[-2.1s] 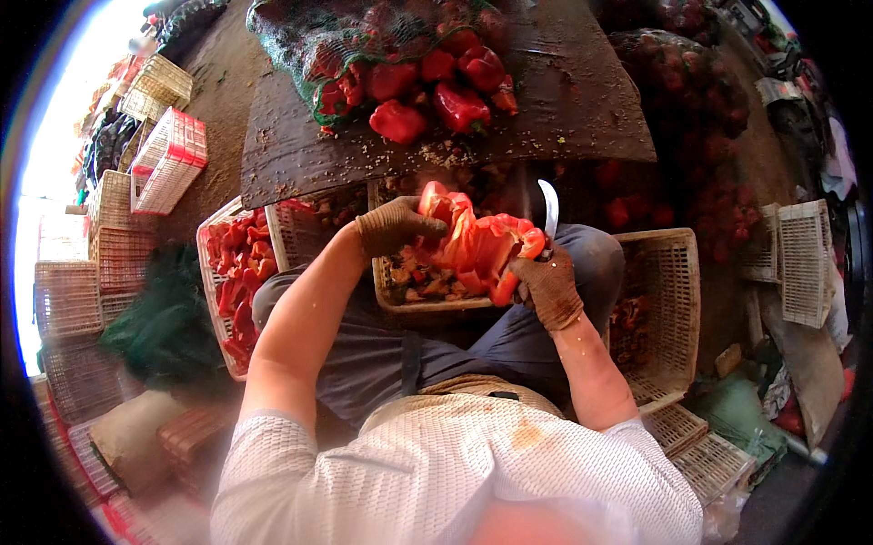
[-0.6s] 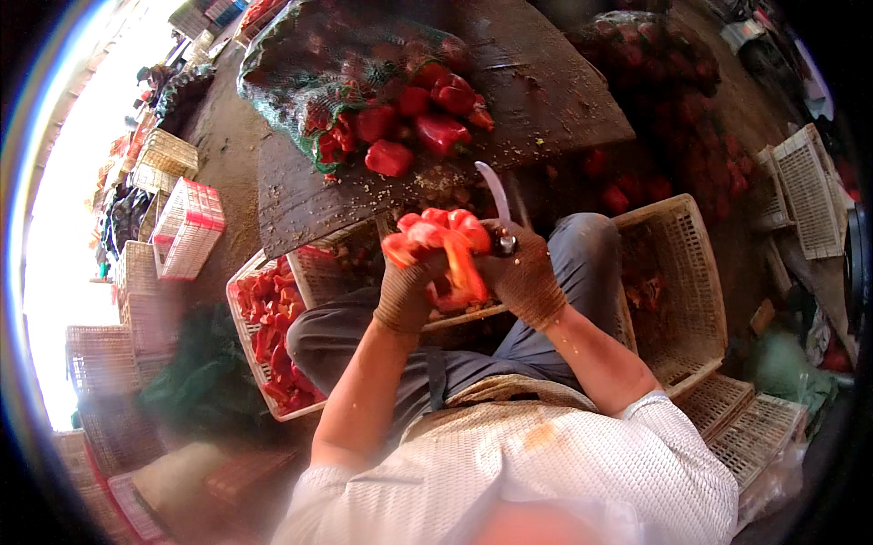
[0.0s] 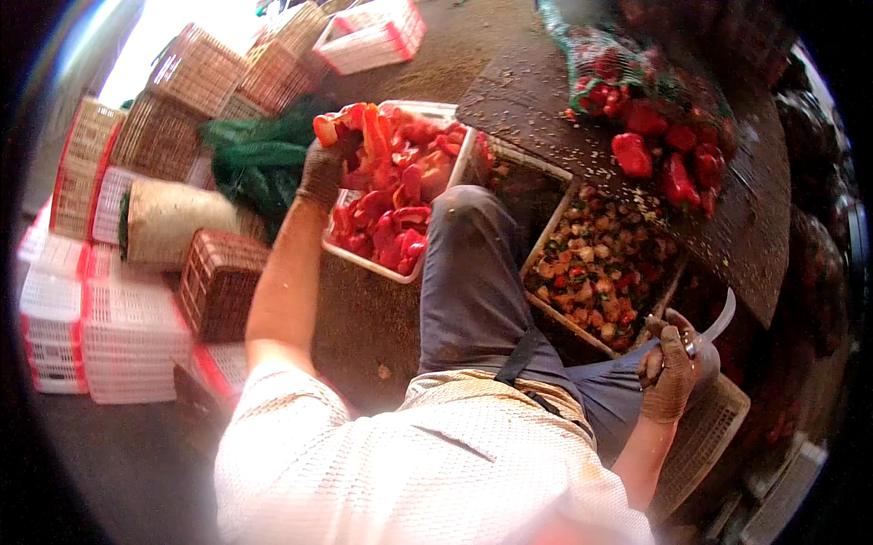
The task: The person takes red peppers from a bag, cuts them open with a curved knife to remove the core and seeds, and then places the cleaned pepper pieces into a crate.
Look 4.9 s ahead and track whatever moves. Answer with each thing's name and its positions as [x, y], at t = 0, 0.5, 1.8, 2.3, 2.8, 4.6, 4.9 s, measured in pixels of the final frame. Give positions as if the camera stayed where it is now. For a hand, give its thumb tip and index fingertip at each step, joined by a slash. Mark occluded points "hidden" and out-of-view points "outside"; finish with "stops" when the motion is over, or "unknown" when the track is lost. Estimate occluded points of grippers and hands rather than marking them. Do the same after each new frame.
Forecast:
curved knife: [713, 327] [686, 296] [595, 150] [655, 285] [610, 181] [662, 294] [623, 293]
red bell pepper: [352, 134] [314, 191] [362, 230] [362, 223] [362, 223] hidden hidden
red bell pepper: [632, 154] [632, 154] [632, 154] [632, 154] [632, 154] [637, 214] [616, 232]
left hand: [356, 134]/[358, 127] [320, 190]/[311, 187] [381, 223]/[374, 232] [390, 209]/[364, 209] [391, 216]/[366, 211] [637, 195]/[632, 172] [620, 262]/[611, 191]
right hand: [672, 328]/[671, 316] [648, 303]/[645, 293] [558, 171]/[560, 170] [623, 292]/[621, 289] [571, 193]/[576, 198] [622, 304]/[621, 298] [591, 306]/[595, 297]

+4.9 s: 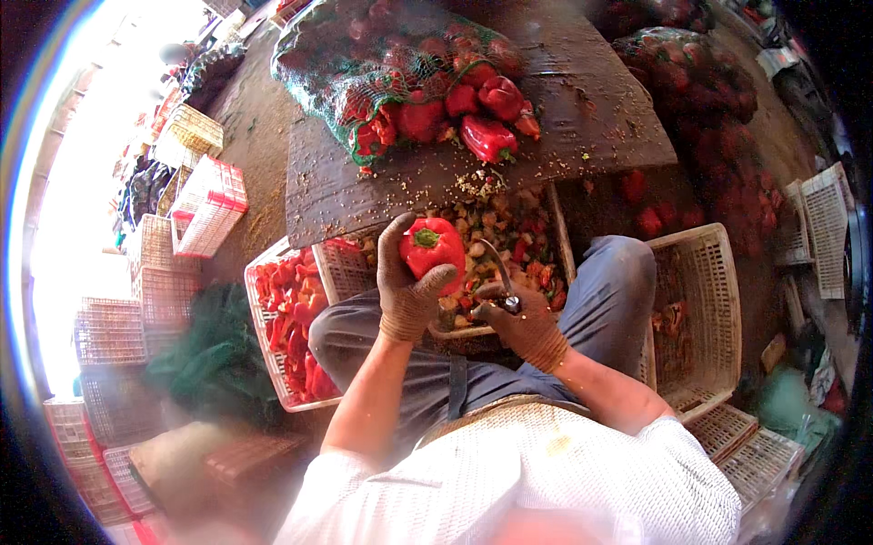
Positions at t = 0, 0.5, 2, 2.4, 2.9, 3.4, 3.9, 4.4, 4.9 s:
curved knife: [502, 275] [475, 282] [524, 272] [519, 286] [532, 305] [551, 273] [516, 302] [546, 273] [591, 259]
red bell pepper: [432, 252] [436, 262] [472, 282] [488, 300] [492, 332] [498, 296] [488, 293] [498, 294] [526, 281]
left hand: [459, 270]/[409, 219] [466, 288]/[418, 234] [468, 282]/[460, 231] [509, 335]/[474, 274] [486, 354]/[488, 325] [455, 298]/[442, 287] [512, 304]/[511, 302] [486, 313]/[496, 296] [501, 282]/[511, 249]
right hand: [482, 310]/[482, 298] [453, 325]/[452, 304] [486, 319]/[493, 276] [482, 339]/[498, 284] [500, 366]/[503, 314] [509, 325]/[518, 285] [491, 336]/[508, 279] [507, 335]/[513, 285] [547, 315]/[547, 285]

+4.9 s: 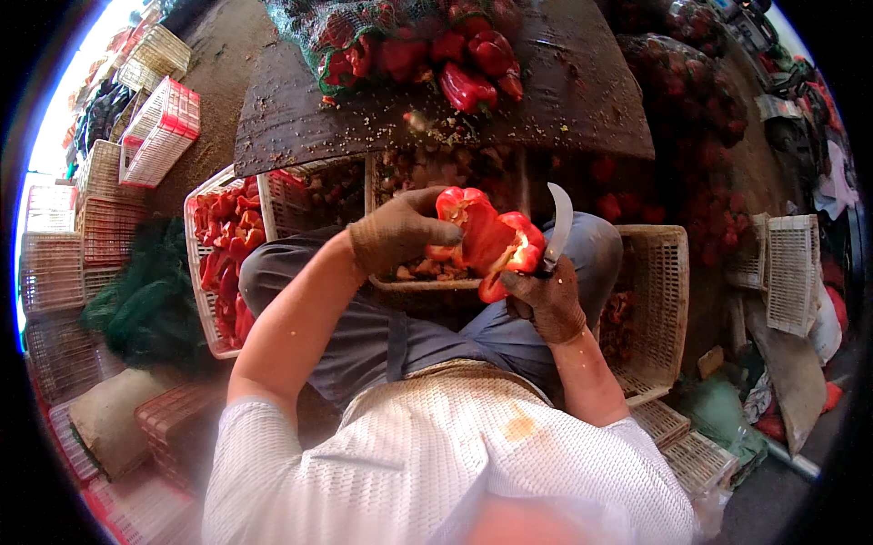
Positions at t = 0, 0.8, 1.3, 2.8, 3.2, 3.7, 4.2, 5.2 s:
curved knife: [561, 228] [538, 213] [499, 231] [541, 191] [536, 167] [562, 153] [559, 179] [432, 158]
red bell pepper: [487, 238] [450, 269] [476, 277] [484, 243] [440, 214] [487, 189] [201, 264] [286, 262]
left hand: [462, 235]/[474, 202] [383, 299]/[392, 278] [439, 337]/[442, 309] [463, 287]/[483, 265] [427, 181]/[439, 161] [479, 174]/[478, 170] [202, 262]/[185, 259] [279, 249]/[257, 240]
right hand: [505, 278]/[507, 247] [479, 287]/[476, 254] [451, 299]/[448, 258] [494, 232]/[487, 209] [488, 201]/[485, 184] [503, 184]/[510, 166] [520, 208]/[515, 193] [403, 195]/[412, 190]

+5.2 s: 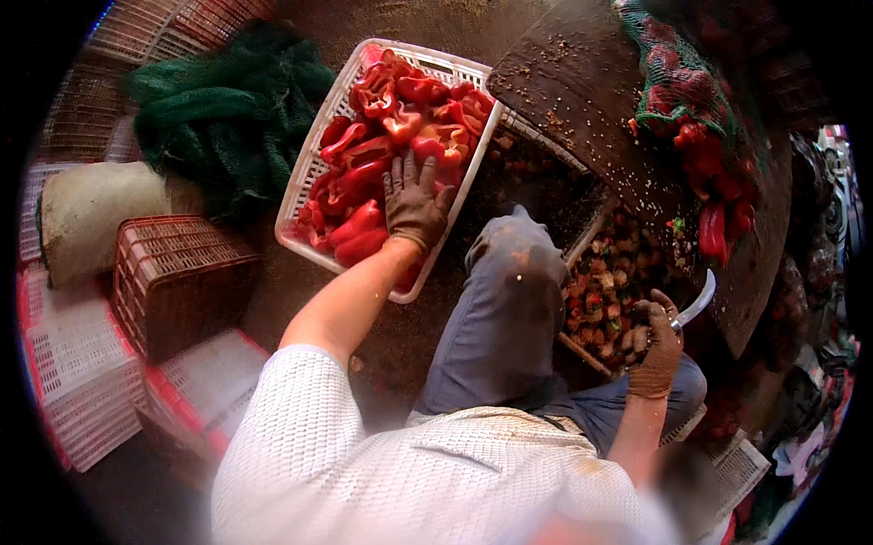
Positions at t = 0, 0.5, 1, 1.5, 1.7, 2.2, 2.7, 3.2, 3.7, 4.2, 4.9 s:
curved knife: [698, 302] [711, 235] [702, 332] [691, 341] [689, 335] [680, 342] [679, 339] [661, 336] [645, 296] [613, 290] [671, 331]
long red bell pepper: [713, 230] [713, 230] [713, 230] [713, 230] [713, 230] [693, 227] [696, 309] [677, 355] [710, 323] [655, 246] [680, 335]
left hand: [450, 188]/[428, 156] [452, 187]/[436, 153] [393, 209]/[367, 195] [442, 123]/[431, 124] [653, 151]/[632, 153] [692, 220]/[677, 203] [674, 299]/[680, 263] [635, 341]/[673, 317] [683, 295]/[691, 264] [648, 203]/[628, 203] [668, 310]/[654, 286]
right hand: [660, 304]/[655, 293] [662, 242]/[655, 227] [654, 336]/[660, 323] [667, 339]/[665, 330] [668, 340]/[664, 328] [663, 353]/[659, 344] [661, 347]/[657, 341] [638, 354]/[637, 341] [628, 318]/[621, 305] [597, 322]/[593, 314] [644, 349]/[650, 326]

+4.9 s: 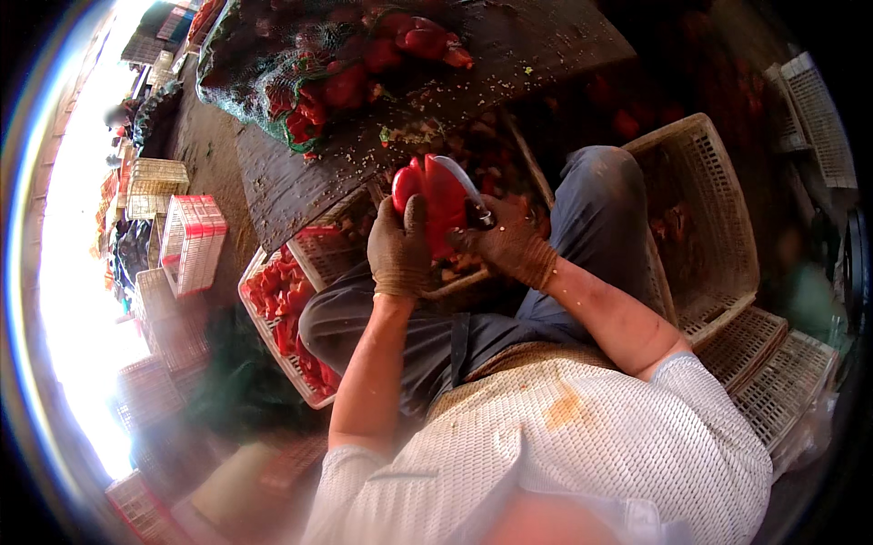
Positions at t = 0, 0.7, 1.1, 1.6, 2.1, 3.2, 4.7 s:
curved knife: [467, 187] [485, 172] [505, 176] [508, 127] [544, 154] [473, 171] [511, 158]
long red bell pepper: [430, 202] [446, 201] [460, 210] [463, 179] [527, 193] [451, 208] [478, 186]
left hand: [420, 197]/[408, 198] [397, 192]/[432, 181] [449, 218]/[463, 194] [365, 187]/[367, 189] [236, 340]/[237, 341] [273, 334]/[261, 327] [420, 223]/[416, 198]
right hand: [448, 240]/[453, 210] [470, 236]/[459, 214] [490, 243]/[481, 223] [484, 212]/[470, 193] [536, 213]/[531, 203] [462, 223]/[469, 232] [480, 211]/[475, 185]

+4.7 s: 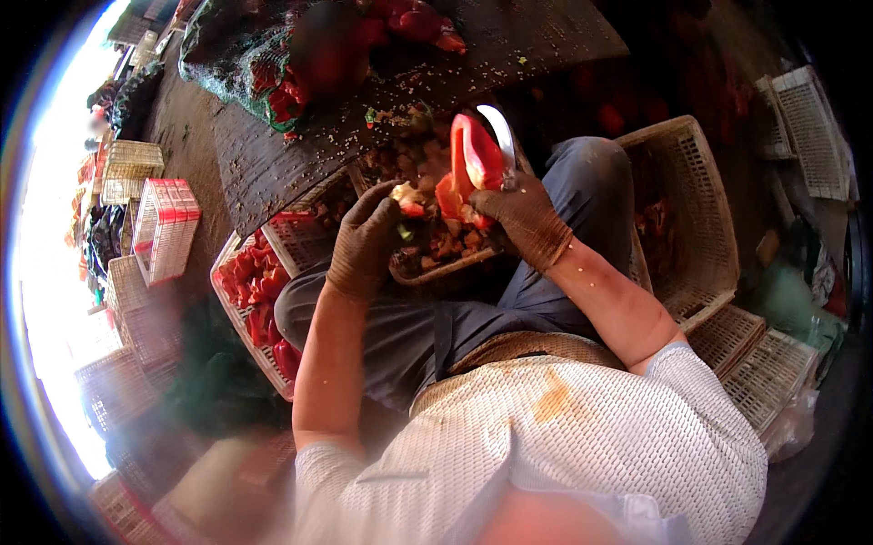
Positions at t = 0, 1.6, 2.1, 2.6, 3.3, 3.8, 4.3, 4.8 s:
curved knife: [505, 143] [435, 159] [391, 171] [288, 165] [459, 167] [467, 160] [460, 163] [434, 190]
long red bell pepper: [469, 170] [286, 274] [280, 272] hidden hidden hidden hidden hidden
red bell pepper: [341, 63] [341, 63] [341, 63] [341, 63] [341, 63] [338, 76] [388, 136] [398, 171]
left hand: [407, 205]/[404, 180] [289, 289]/[285, 277] [285, 259]/[276, 259] [297, 262]/[292, 259] [276, 206]/[275, 200] [356, 66]/[332, 54] [408, 152]/[359, 111] [439, 198]/[358, 141]
right hand: [471, 196]/[465, 170] [431, 194]/[427, 207] [386, 208]/[397, 215] [289, 212]/[299, 216] [435, 203]/[435, 213] [447, 191]/[444, 197] [446, 193]/[441, 193] [424, 234]/[426, 221]

